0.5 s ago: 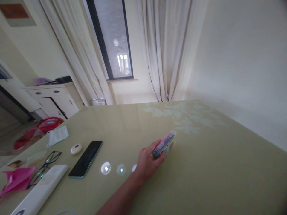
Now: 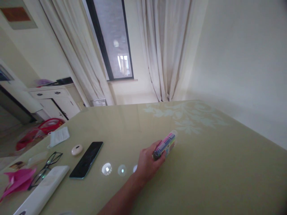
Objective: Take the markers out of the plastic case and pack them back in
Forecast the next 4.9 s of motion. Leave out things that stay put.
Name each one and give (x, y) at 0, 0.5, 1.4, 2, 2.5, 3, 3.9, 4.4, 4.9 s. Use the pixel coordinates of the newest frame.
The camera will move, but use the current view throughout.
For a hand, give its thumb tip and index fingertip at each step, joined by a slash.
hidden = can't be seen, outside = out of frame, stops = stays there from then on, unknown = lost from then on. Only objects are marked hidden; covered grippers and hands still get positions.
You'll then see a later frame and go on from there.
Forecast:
clear plastic marker case: (165, 146) (165, 145) (158, 142) (161, 144) (168, 148) (172, 144) (211, 136) (211, 136) (214, 136)
left hand: (164, 153)/(163, 141) (164, 153)/(163, 141) (157, 149)/(156, 138) (158, 150)/(160, 140) (166, 163)/(172, 150) (164, 163)/(163, 143) (158, 154)/(157, 158) (158, 152)/(154, 158) (157, 149)/(149, 151)

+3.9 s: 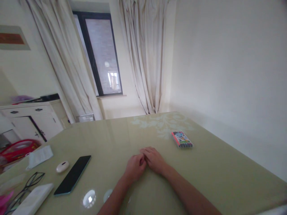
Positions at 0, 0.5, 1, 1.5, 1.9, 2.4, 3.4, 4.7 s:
clear plastic marker case: (182, 139) (182, 139) (184, 139) (163, 143) (143, 152) (142, 149) (144, 154) (168, 159)
left hand: (144, 161)/(142, 164) (143, 159)/(139, 165) (142, 156)/(135, 159) (147, 159)/(145, 158) (148, 167)/(145, 153) (139, 154)/(142, 148) (140, 156)/(143, 150) (156, 172)/(152, 158)
right hand: (145, 156)/(140, 152) (145, 156)/(147, 158) (167, 136)/(169, 136) (162, 141)/(165, 138) (149, 147)/(147, 146) (151, 144)/(151, 140) (152, 146)/(148, 143) (158, 145)/(153, 146)

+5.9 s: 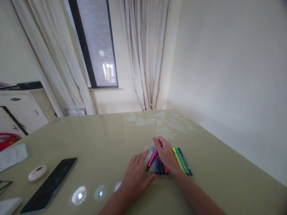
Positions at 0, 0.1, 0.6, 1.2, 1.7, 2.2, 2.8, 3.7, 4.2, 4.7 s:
clear plastic marker case: (168, 161) (168, 161) (168, 161) (166, 161) (162, 159) stops
pair of pink markers: (153, 157) (151, 159) (121, 154) (120, 154) (120, 154) (120, 154) (120, 154) (120, 154) (117, 146) (113, 149)
pair of light blue and navy markers: (158, 164) (158, 164) (158, 164) (156, 166) (158, 156) (128, 151) (122, 155) (122, 155) (121, 147) (115, 146)
pair of black and orange markers: (165, 169) (165, 169) (165, 169) (165, 169) (165, 169) (165, 169) (161, 164) (133, 154) (123, 151) (120, 149)
left hand: (155, 175)/(149, 152) (153, 171)/(150, 152) (123, 153)/(122, 154) (157, 183)/(154, 167) (155, 179)/(152, 159) (126, 156)/(129, 148) (154, 181)/(153, 164) (130, 158)/(133, 149) (122, 154)/(123, 145) (118, 151)/(120, 144)
right hand: (154, 138)/(156, 146) (150, 140)/(152, 148) (155, 142)/(155, 148) (148, 147)/(151, 151) (157, 136)/(160, 146) (156, 139)/(155, 144) (152, 143)/(155, 148) (162, 135)/(159, 141) (159, 143)/(159, 148) (157, 143)/(159, 148)

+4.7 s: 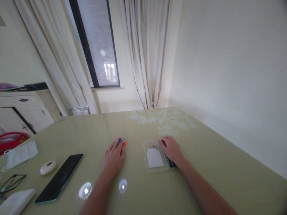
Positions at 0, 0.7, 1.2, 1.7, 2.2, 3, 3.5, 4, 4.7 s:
pair of pink markers: (117, 144) (112, 148) stops
pair of light blue and navy markers: (118, 143) (115, 149) stops
pair of black and orange markers: (123, 146) (120, 149) (117, 153) stops
pair of dark green and brown markers: (170, 162) (170, 162) (170, 162) (169, 158) (154, 159) (126, 148) (119, 154) stops
red marker: (174, 160) (174, 160) (174, 160) (174, 160) (174, 160) (174, 160) (174, 160) (173, 159) (149, 157)
yellow marker: (176, 155) (176, 155) (176, 155) (176, 155) (176, 155) (176, 155) (176, 157) (175, 158) (148, 160)
left hand: (121, 149)/(123, 142) (136, 154)/(137, 145) (154, 172)/(156, 163) (153, 171)/(155, 162) (156, 172)/(152, 149) (122, 153)/(127, 145) (152, 174)/(154, 161) (151, 171)/(154, 160) (148, 162)/(150, 152)
right hand: (159, 140)/(161, 145) (160, 140)/(161, 145) (158, 139)/(161, 144) (159, 136)/(164, 144) (155, 138)/(158, 148) (165, 137)/(167, 144) (165, 138)/(167, 145) (163, 137)/(167, 142) (148, 145)/(150, 153)

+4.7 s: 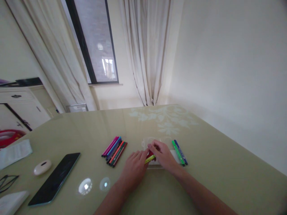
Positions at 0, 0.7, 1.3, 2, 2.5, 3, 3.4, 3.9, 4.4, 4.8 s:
red marker: (149, 155) (127, 145) (125, 145) (120, 153) stops
yellow marker: (149, 159) (130, 147) (127, 147) stops
bright green marker: (178, 153) (178, 153) (178, 153) (178, 153) (178, 153) (176, 156) (179, 151) (156, 157) (133, 145) (126, 144)
dark blue marker: (181, 152) (181, 152) (181, 152) (181, 152) (181, 152) (180, 157) (182, 153) (159, 158) (135, 146) (128, 145)
left hand: (148, 160)/(150, 150) (126, 151)/(126, 147) (122, 151)/(123, 149) (152, 169)/(152, 159) (152, 169)/(152, 158) (151, 167)/(151, 157) (151, 168)/(152, 157) (156, 168)/(152, 150) (128, 153)/(133, 145) (124, 152)/(128, 147)
right hand: (149, 143)/(151, 151) (169, 134)/(172, 142) (167, 135)/(171, 141) (165, 134)/(170, 140) (168, 134)/(172, 140) (166, 138)/(169, 142) (172, 127)/(177, 137) (158, 135)/(160, 145) (155, 143)/(155, 141) (163, 144)/(160, 139)

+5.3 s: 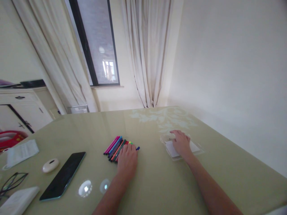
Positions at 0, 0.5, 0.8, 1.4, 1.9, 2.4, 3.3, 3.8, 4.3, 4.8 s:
yellow marker: (130, 143) (130, 143) (130, 143) (130, 143) (130, 143) (130, 143) (130, 143) (130, 143) (133, 146) (136, 148)
bright green marker: (130, 145) (130, 147) (130, 147) (130, 147) (132, 149) (140, 149) (136, 152) (137, 159) (135, 163) (135, 163)
dark blue marker: (136, 149) (138, 148) (140, 148) (140, 160) (139, 162) stops
dark blue marker cap: (138, 148) (140, 145) (143, 146) (153, 141) (152, 141) (152, 141) (152, 141) (152, 141) (152, 141) hidden
green marker cap: hidden (131, 145) (131, 145) (131, 145) (134, 147) (143, 149) (153, 141) (153, 143) (153, 143) hidden
left hand: (135, 150)/(134, 150) (139, 149)/(140, 150) (141, 150)/(141, 147) (142, 159)/(141, 158) (130, 150)/(129, 151) (140, 151)/(141, 151) (136, 153)/(137, 149) (142, 158)/(140, 158) (127, 149)/(125, 149) (131, 150)/(130, 152)
right hand: (174, 139)/(169, 134) (140, 145)/(141, 146) (144, 146)/(144, 146) (155, 142)/(153, 142) (163, 141)/(156, 138) (143, 149)/(140, 150) (153, 141)/(151, 141) (155, 144)/(154, 144) (154, 143)/(154, 143) (147, 147)/(145, 143)

